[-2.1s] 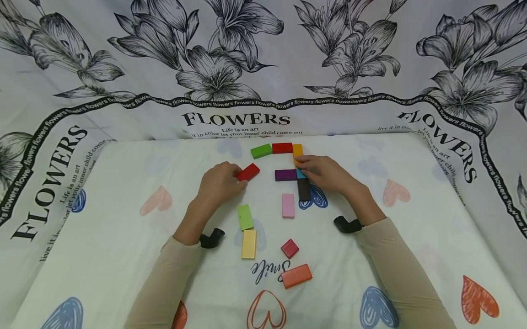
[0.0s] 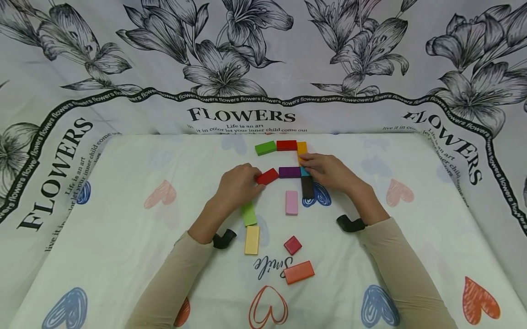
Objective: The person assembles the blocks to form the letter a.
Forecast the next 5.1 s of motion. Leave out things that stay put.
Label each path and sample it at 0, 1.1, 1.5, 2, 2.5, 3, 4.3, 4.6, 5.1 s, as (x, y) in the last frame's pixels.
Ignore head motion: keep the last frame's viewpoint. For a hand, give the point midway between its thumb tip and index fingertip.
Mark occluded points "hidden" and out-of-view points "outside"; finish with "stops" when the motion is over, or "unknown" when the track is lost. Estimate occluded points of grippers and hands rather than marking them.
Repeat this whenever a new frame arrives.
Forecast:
light green block: (249, 214) (249, 214) (249, 214) (249, 214) (249, 214) (249, 211) (253, 194) stops
left hand: (257, 182) (257, 182) (256, 179) (243, 185) (235, 210) (243, 220) (246, 206) (249, 206) (251, 208)

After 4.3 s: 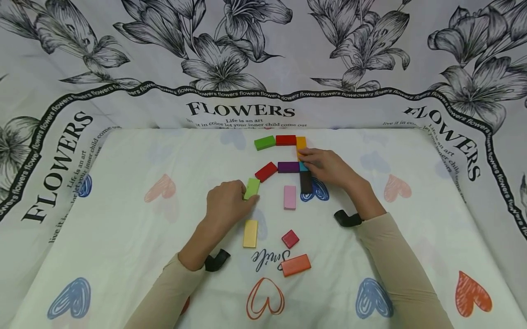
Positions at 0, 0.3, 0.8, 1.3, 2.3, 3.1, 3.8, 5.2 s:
pale yellow block: (250, 233) (250, 233) (250, 233) (250, 233) (250, 233) (250, 233) (251, 238) (265, 225)
left hand: (245, 201) (248, 201) (249, 203) (254, 199) (255, 200) (256, 206) (247, 232) (256, 222)

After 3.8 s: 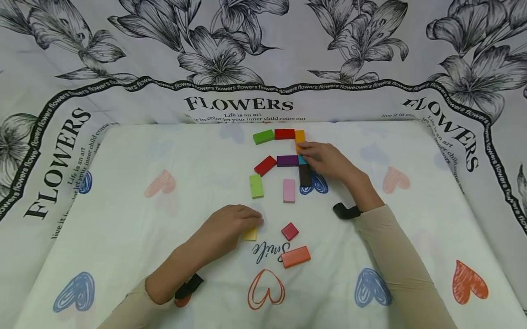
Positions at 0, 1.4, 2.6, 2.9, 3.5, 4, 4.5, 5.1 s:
pale yellow block: (250, 232) (265, 219) (273, 208) stops
left hand: (247, 226) (255, 216) (261, 208) (262, 209) (263, 209) (260, 196) (257, 202) (258, 200)

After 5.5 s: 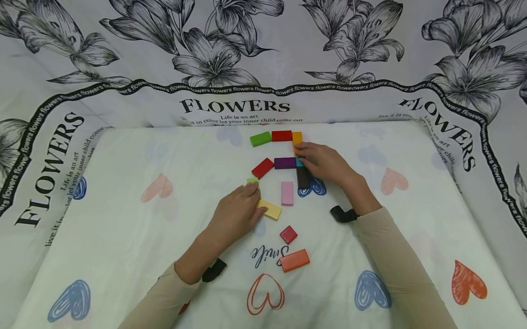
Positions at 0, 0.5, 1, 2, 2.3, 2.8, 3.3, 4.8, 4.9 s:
pink block: (287, 193) (287, 193) (287, 193) (281, 195) (276, 191) (283, 188) (303, 198) (315, 200) (315, 200)
right hand: (292, 157) (287, 161) (278, 186) (277, 196) (273, 193) (281, 195) (300, 203) (311, 206) (311, 205)

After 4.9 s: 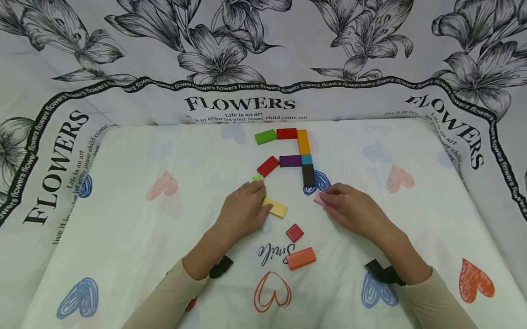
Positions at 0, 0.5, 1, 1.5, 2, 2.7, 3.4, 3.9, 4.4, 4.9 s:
small red square block: (295, 232) (295, 232) (295, 232) (293, 234) (293, 232) (293, 230) (305, 198) (309, 193) stops
right hand: (317, 204) (316, 204) (297, 225) (283, 238) (283, 236) (285, 237) (298, 204) (302, 197) stops

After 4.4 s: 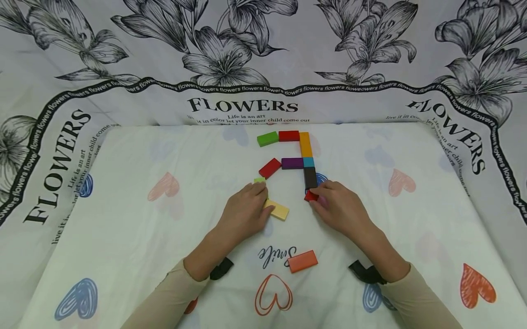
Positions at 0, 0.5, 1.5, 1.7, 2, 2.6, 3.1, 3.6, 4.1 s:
coral orange block: (303, 261) (303, 261) (303, 261) (303, 261) (303, 261) (301, 264) (300, 244) (300, 223) (295, 216)
right hand: (305, 199) (305, 199) (293, 220) (285, 241) (283, 263) (294, 268) (297, 246) (296, 225) (294, 217)

